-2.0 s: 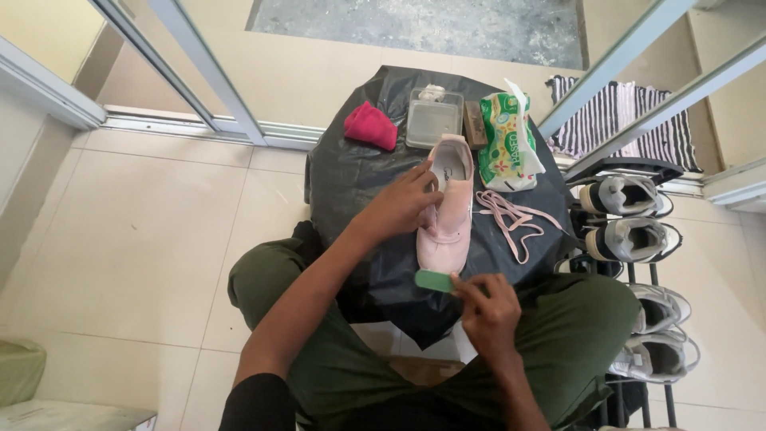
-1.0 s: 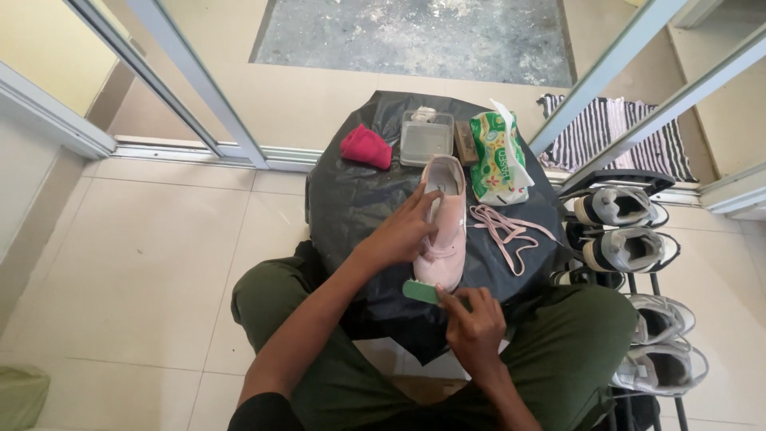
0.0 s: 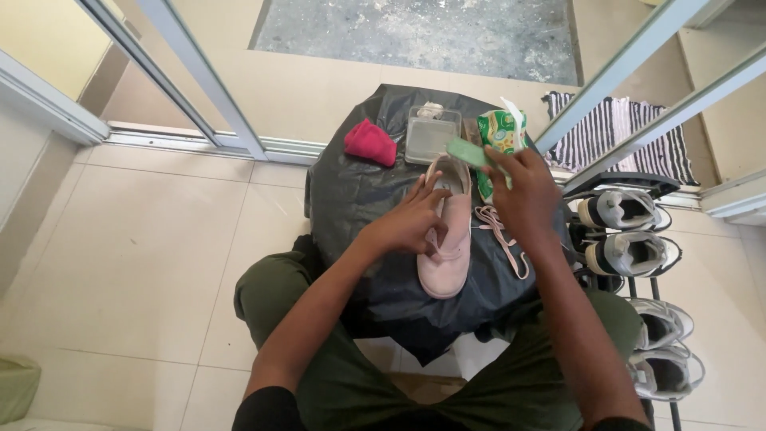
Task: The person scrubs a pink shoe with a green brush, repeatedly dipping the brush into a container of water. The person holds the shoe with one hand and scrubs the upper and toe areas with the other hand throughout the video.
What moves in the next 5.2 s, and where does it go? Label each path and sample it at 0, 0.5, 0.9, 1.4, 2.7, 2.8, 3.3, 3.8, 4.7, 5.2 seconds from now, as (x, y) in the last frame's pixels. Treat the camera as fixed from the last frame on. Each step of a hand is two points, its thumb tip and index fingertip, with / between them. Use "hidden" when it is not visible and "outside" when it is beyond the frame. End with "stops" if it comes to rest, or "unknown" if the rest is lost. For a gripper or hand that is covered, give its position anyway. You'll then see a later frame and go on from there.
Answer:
green scrub brush: (481, 160) (444, 128) (445, 127) (504, 238) (467, 294) (486, 293) (464, 297) (474, 290) (472, 264) (462, 265)
left hand: (438, 263)/(439, 243) (439, 257)/(441, 241) (439, 257)/(438, 241) (434, 257)/(435, 245) (441, 254)/(438, 242) (443, 255)/(439, 241) (442, 253)/(436, 242) (448, 259)/(439, 243) (422, 260)/(414, 252) (428, 258)/(416, 251)
right hand: (487, 165)/(488, 151) (454, 136)/(455, 130) (454, 132)/(451, 123) (503, 243)/(511, 229) (466, 295)/(474, 294) (484, 294)/(492, 294) (471, 296)/(469, 297) (470, 292)/(478, 286) (471, 267)/(477, 260) (460, 268)/(469, 260)

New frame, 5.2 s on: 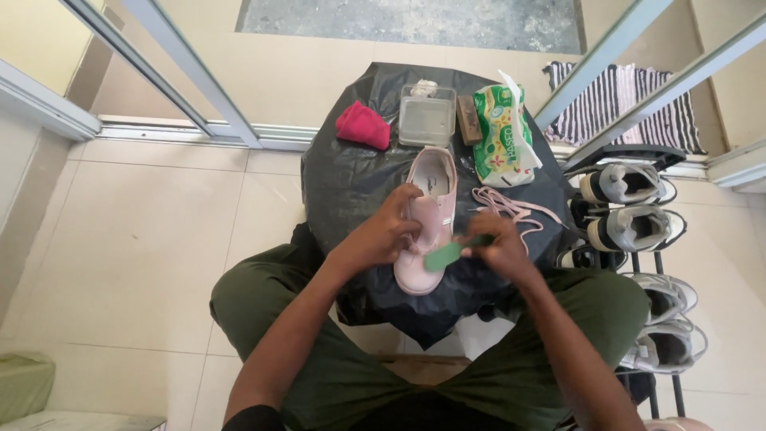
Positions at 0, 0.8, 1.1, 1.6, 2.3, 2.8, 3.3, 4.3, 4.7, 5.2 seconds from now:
green scrub brush: (457, 251) (451, 254) (444, 264) (477, 225) (477, 218) (474, 216) (474, 199) (474, 206) (466, 205) (458, 210)
left hand: (422, 246)/(410, 239) (419, 243)/(411, 239) (416, 240)/(411, 239) (417, 244)/(410, 242) (439, 226)/(446, 196) (433, 220)/(442, 200) (438, 236)/(442, 212) (434, 223)/(446, 210) (442, 202)/(445, 201) (443, 200)/(445, 203)
right hand: (456, 255)/(464, 246) (450, 259)/(455, 251) (443, 268)/(448, 260) (478, 228)/(484, 216) (481, 218)/(480, 214) (480, 212)/(478, 209) (478, 194)/(479, 188) (477, 201)/(478, 194) (467, 197)/(472, 194) (464, 202)/(467, 201)

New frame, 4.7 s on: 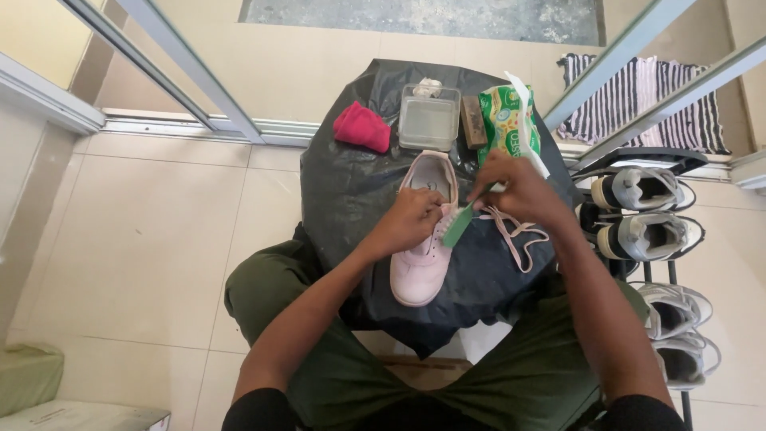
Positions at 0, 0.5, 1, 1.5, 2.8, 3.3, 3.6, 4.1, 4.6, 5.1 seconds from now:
green scrub brush: (467, 215) (459, 221) (498, 156) (438, 114) (456, 235) (461, 218) (451, 237) (469, 200) (446, 249) (467, 207)
right hand: (468, 208)/(474, 204) (465, 213)/(468, 213) (506, 158)/(512, 145) (444, 121)/(449, 111) (459, 232)/(463, 224) (467, 209)/(470, 208) (458, 228)/(458, 229) (472, 193)/(483, 188) (450, 242)/(456, 240) (471, 200)/(481, 195)

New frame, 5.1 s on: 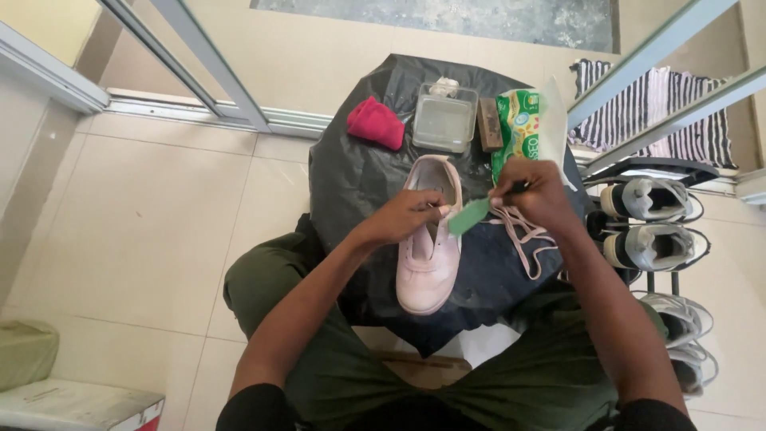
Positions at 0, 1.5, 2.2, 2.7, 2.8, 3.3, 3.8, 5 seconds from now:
green scrub brush: (482, 208) (477, 232) (459, 214) (450, 207) (444, 237) (449, 215) (454, 190) (449, 195)
left hand: (444, 211)/(447, 215) (428, 213)/(428, 223) (431, 208)/(433, 224) (426, 200)/(424, 226) (420, 199)/(419, 227) (416, 202)/(419, 224) (412, 202)/(416, 216) (420, 205)/(419, 224)
right hand: (487, 201)/(497, 196) (483, 250)/(484, 229) (459, 235)/(463, 224) (446, 230)/(455, 215) (442, 267)/(446, 245) (446, 240)/(453, 224) (459, 205)/(459, 198) (449, 211)/(452, 204)

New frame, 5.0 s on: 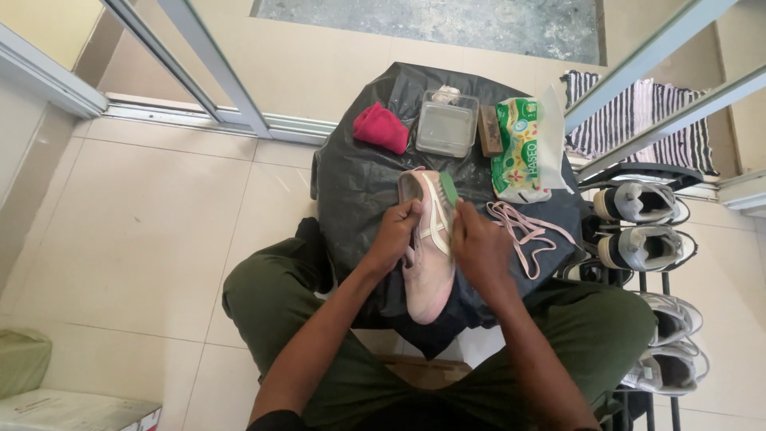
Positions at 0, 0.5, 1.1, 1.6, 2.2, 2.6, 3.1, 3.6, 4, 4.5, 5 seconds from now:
green scrub brush: (454, 200) (454, 249) (464, 268) (453, 226) (452, 185) (447, 193) (458, 241) (462, 236) (449, 179) (457, 218) (485, 205)
left hand: (427, 209)/(426, 228) (426, 214)/(430, 230) (424, 204)/(421, 229) (422, 206)/(429, 225) (422, 205)/(429, 220) (422, 204)/(433, 218) (419, 203)/(428, 213) (416, 201)/(426, 211) (424, 201)/(434, 201) stops
right hand: (454, 215)/(457, 209) (461, 270)/(458, 251) (472, 288)/(470, 267) (460, 248)/(456, 232) (455, 196)/(456, 192) (455, 208)/(454, 200) (468, 262)/(462, 248) (469, 261)/(463, 245) (454, 192)/(455, 186) (464, 237)/(461, 223) (493, 219)/(495, 213)

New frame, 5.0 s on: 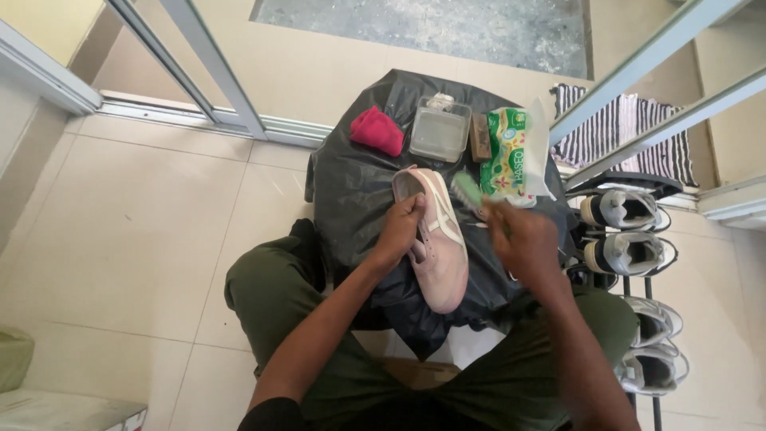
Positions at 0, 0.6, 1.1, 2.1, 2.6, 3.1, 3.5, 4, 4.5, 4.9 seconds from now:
pink shoe with white stripes: (436, 239) (440, 239) (450, 238) (450, 247) (426, 243) (418, 235) (412, 225) (414, 205) (415, 213) (417, 213)
green scrub brush: (478, 202) (450, 123) (464, 119) (461, 126) (485, 158) (478, 216) (463, 232) (452, 234) (480, 167) (473, 176)
left hand: (418, 200)/(426, 203) (430, 200)/(436, 200) (452, 194)/(456, 208) (491, 252)/(493, 260) (431, 219)/(439, 218) (415, 188)/(416, 210) (415, 176)/(416, 196) (418, 162)/(416, 181) (423, 173)/(424, 190) (423, 171)/(420, 189)
right hand: (485, 215)/(487, 210) (452, 134)/(456, 126) (466, 129)/(469, 125) (471, 136)/(464, 132) (504, 167)/(492, 154) (485, 228)/(479, 214) (477, 248)/(464, 238) (471, 245)/(453, 232) (489, 184)/(478, 167) (484, 189)/(468, 178)

